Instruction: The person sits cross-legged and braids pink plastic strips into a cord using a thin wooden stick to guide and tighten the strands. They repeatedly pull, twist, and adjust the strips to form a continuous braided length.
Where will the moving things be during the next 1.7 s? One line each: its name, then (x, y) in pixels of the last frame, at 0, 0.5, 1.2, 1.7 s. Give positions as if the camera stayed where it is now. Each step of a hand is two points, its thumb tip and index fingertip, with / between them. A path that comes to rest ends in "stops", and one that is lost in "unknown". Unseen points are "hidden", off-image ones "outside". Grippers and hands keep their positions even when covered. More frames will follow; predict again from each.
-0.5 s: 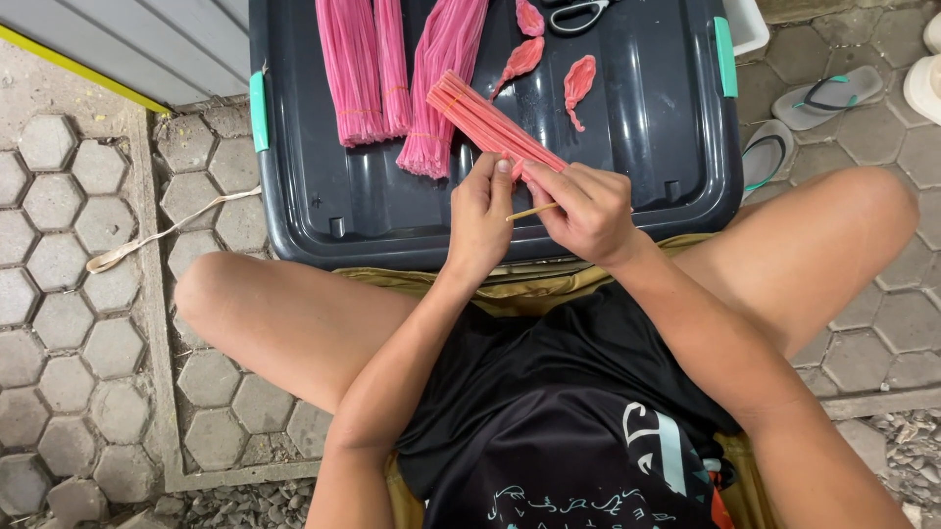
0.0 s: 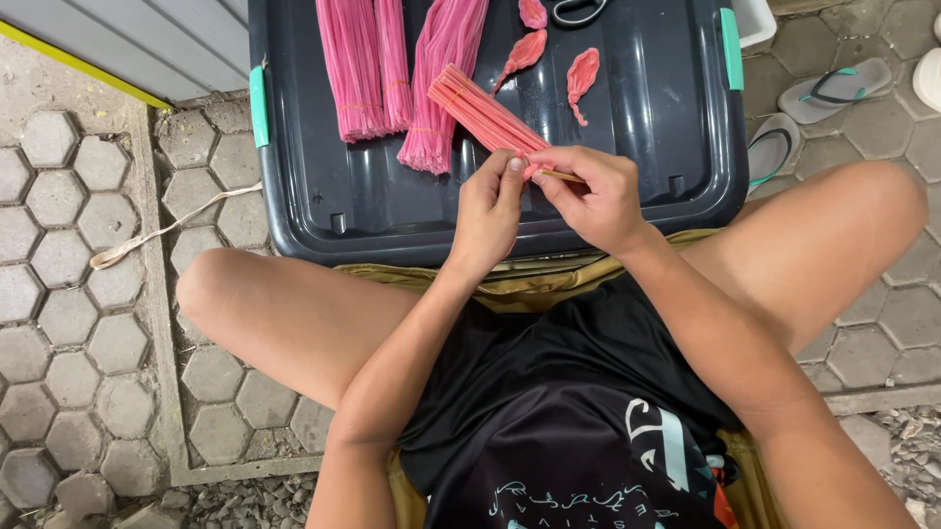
left hand: (512, 157)/(531, 181) (515, 164)/(530, 184) (527, 169)/(532, 209) (535, 178)/(537, 212)
right hand: (533, 165)/(525, 156) (541, 169)/(538, 168) (539, 170)/(536, 168) (539, 170)/(533, 177)

